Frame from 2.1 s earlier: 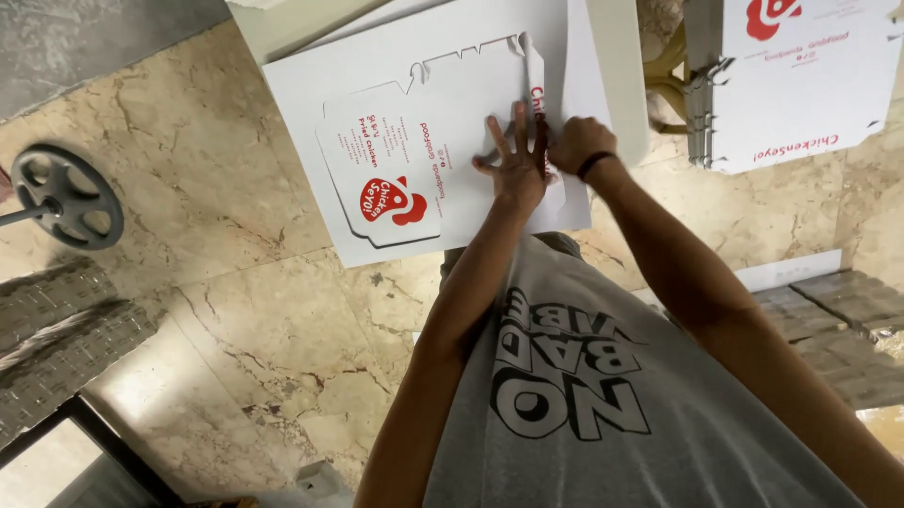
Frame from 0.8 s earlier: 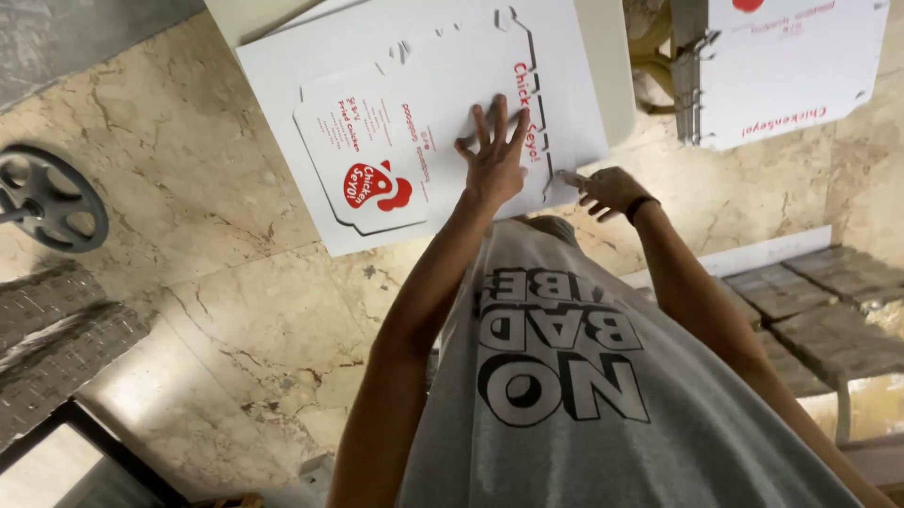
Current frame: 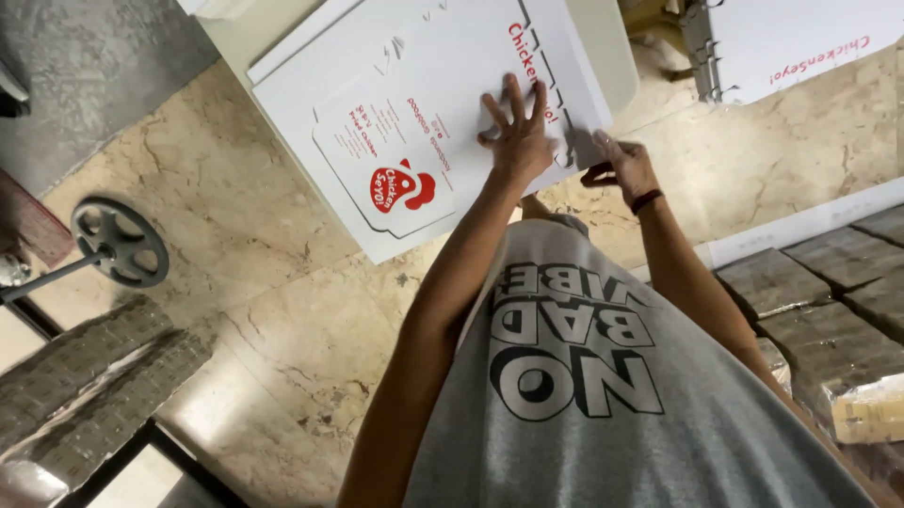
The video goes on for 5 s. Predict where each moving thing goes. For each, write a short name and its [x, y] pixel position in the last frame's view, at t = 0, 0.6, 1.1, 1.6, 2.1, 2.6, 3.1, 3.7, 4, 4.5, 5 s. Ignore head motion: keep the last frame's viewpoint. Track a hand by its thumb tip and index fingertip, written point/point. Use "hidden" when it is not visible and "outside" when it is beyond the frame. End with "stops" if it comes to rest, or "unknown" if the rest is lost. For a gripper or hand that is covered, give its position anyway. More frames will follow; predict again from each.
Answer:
white die-cut cardboard border: [428, 113] [418, 110] [405, 119] [426, 110] [414, 100] [430, 110] [426, 107] [428, 122] [439, 109] [440, 118] [452, 118]
white ChickenSeyo box blank: [438, 116] [440, 109] [445, 116] [456, 105] [452, 94] [457, 106] [461, 98] [464, 102] [456, 105] [464, 112] [464, 112]
left hand: [558, 144]/[539, 80] [526, 148]/[539, 84] [539, 144]/[542, 105] [501, 186]/[508, 118] [479, 184]/[508, 118] [481, 200]/[472, 127] [465, 193]/[472, 126] [465, 179]/[478, 121] [434, 181]/[419, 136] [377, 203]/[338, 200] [369, 195]/[339, 188]
right hand: [586, 133]/[582, 154] [559, 156]/[572, 176] [537, 196]/[557, 212] [534, 164]/[528, 189] [503, 188]/[513, 218] [486, 182]/[485, 202] [472, 192]/[480, 224] [475, 199]/[464, 229] [489, 208]/[489, 223] [576, 82]/[596, 66] [563, 85]/[595, 41]

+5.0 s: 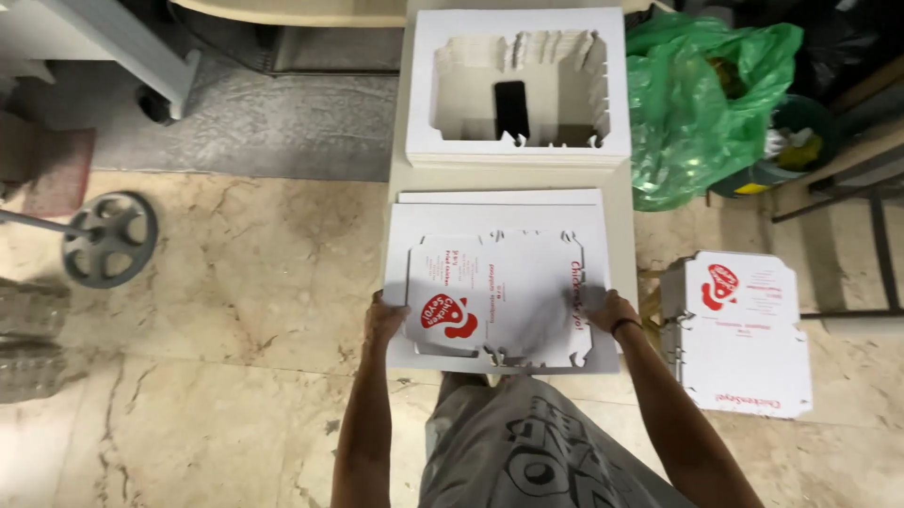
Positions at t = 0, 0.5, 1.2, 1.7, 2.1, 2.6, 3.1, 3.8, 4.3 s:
white die-cut cardboard border: [499, 292] [511, 282] [525, 46] [525, 88] [523, 79] [526, 87] [523, 99] stops
white ChickenSeyo box blank: [499, 298] [499, 298] [499, 298] [499, 298] [499, 298] [499, 298] [499, 298] [483, 314] [674, 324]
left hand: [410, 307]/[386, 292] [405, 288]/[375, 259] [418, 71]/[387, 48] [443, 106]/[408, 85] [438, 154]/[453, 129] [451, 153]/[453, 144] [421, 217]/[390, 189] [406, 303]/[400, 297] [616, 234]/[635, 219]
right hand: [581, 311]/[607, 299] [608, 288]/[632, 253] [637, 66]/[660, 30] [594, 101]/[635, 79] [601, 150]/[590, 149] [591, 163]/[595, 157] [596, 247]/[610, 226] [560, 331]/[563, 324] [721, 420]/[734, 418]

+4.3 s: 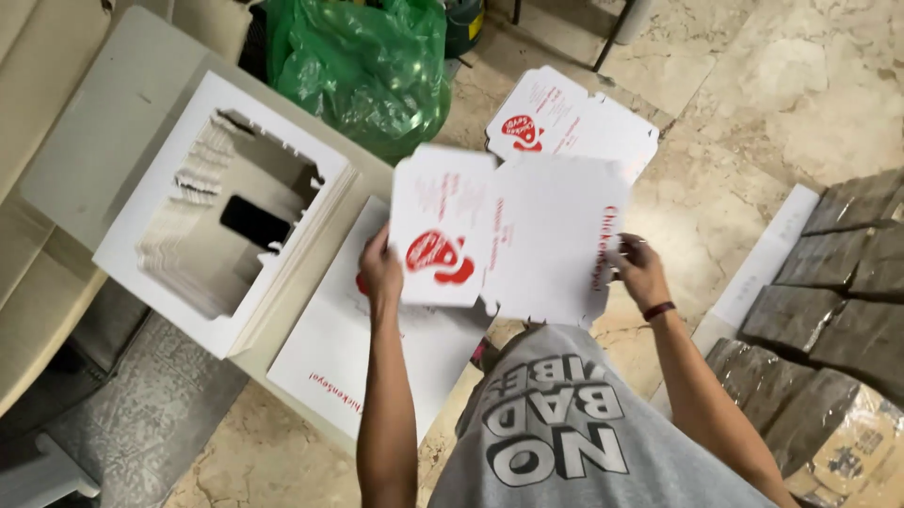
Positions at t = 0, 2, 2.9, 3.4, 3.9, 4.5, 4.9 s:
white ChickenSeyo box blank: [508, 234] [570, 130] stops
white ChickenSeyo printed sheet with border: [370, 339] [370, 339] [387, 318] [366, 331] stops
left hand: [392, 249]/[389, 222] [483, 472]/[469, 473] [379, 431]/[375, 437] [354, 447]/[346, 443] [365, 443]/[354, 438] [368, 442]/[360, 436] [372, 441]/[362, 436]
right hand: [609, 250]/[616, 233] [520, 208]/[527, 203] [487, 269]/[502, 264] [479, 264]/[493, 260] [480, 267]/[494, 256] [477, 269]/[487, 258] [477, 269]/[487, 261]

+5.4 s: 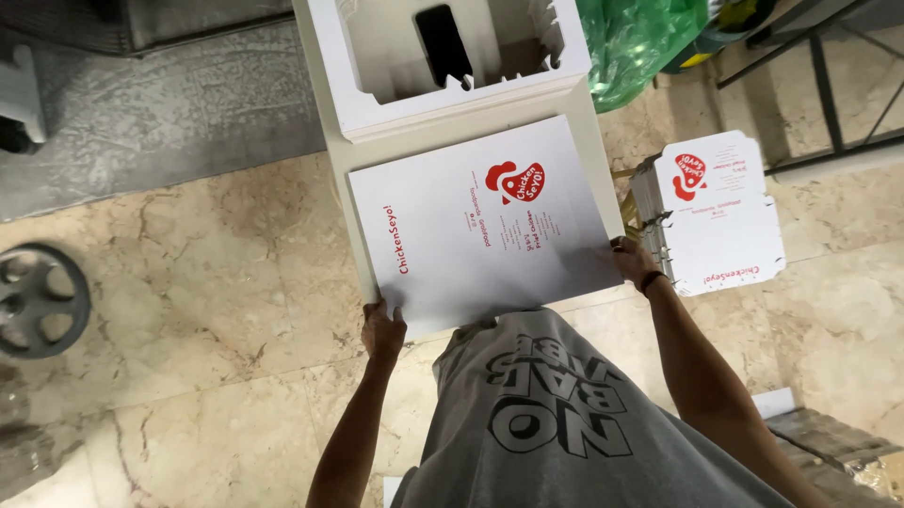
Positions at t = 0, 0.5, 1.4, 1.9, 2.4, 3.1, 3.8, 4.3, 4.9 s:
white ChickenSeyo printed sheet with border: [486, 226] [482, 226] [488, 256] [486, 257] [485, 263] [481, 258] [488, 260] [472, 250] [496, 257]
left hand: [398, 309]/[386, 300] [397, 309]/[386, 304] [571, 258]/[535, 219] [561, 248]/[556, 206] [564, 258]/[566, 211] [547, 253]/[544, 208] [502, 303]/[544, 264] [514, 280]/[538, 265] [500, 265]/[540, 262]
right hand: [607, 250]/[601, 252] [589, 258]/[591, 251] [599, 284]/[597, 287] [600, 258]/[599, 264] [566, 197]/[588, 213] [528, 202]/[528, 198] [566, 301]/[561, 298] [537, 321]/[539, 318] [572, 299]/[568, 304]

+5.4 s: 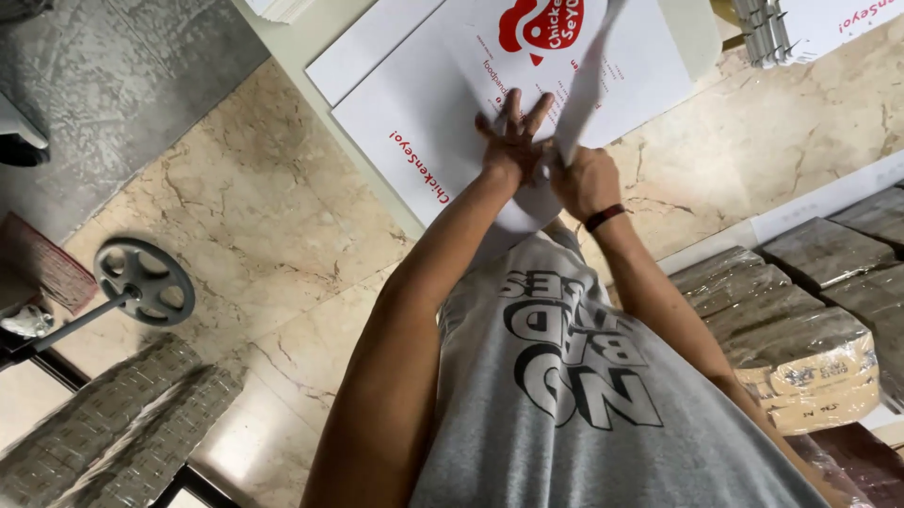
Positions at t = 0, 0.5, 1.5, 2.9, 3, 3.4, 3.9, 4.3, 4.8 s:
white ChickenSeyo printed sheet with border: [487, 106] [526, 116] [524, 116] [550, 110] [556, 99] [578, 138] [508, 140] [497, 124] [495, 113]
left hand: [532, 181]/[559, 139] [530, 184]/[569, 129] [497, 222]/[504, 159] [495, 149]/[478, 96] [482, 105]/[451, 53] [505, 106]/[492, 96] [492, 231]/[487, 221] [528, 227]/[533, 227] [629, 145]/[612, 72]
right hand: [551, 146]/[557, 170] [583, 235]/[566, 222] [524, 222]/[527, 229] [549, 238]/[552, 227] [553, 231]/[554, 224] [607, 244]/[618, 236] [683, 68]/[715, 12] [662, 112]/[679, 101] [632, 97]/[638, 91]

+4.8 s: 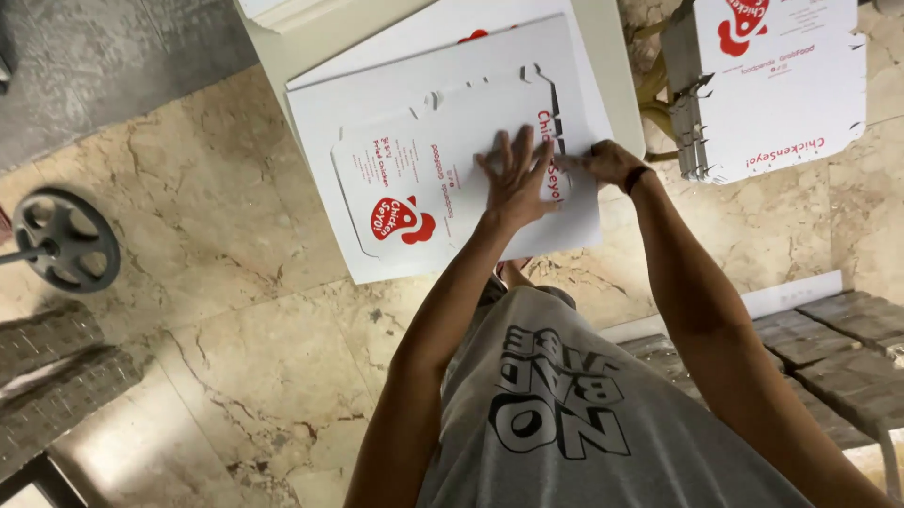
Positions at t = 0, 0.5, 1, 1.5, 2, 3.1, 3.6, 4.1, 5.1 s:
left hand: [555, 212]/[550, 147] [546, 190]/[543, 138] [545, 179]/[544, 129] [541, 171]/[543, 125] [551, 168]/[546, 120] [556, 198]/[546, 126] [559, 214]/[552, 138] [520, 185]/[552, 138] [500, 229]/[515, 170]
right hand: [561, 171]/[571, 169] [540, 157]/[572, 160] [543, 159]/[559, 154] [540, 157]/[556, 153] [547, 156]/[571, 152] [572, 193]/[579, 221] [568, 195]/[563, 207] [557, 204]/[572, 232] [529, 211]/[523, 234]

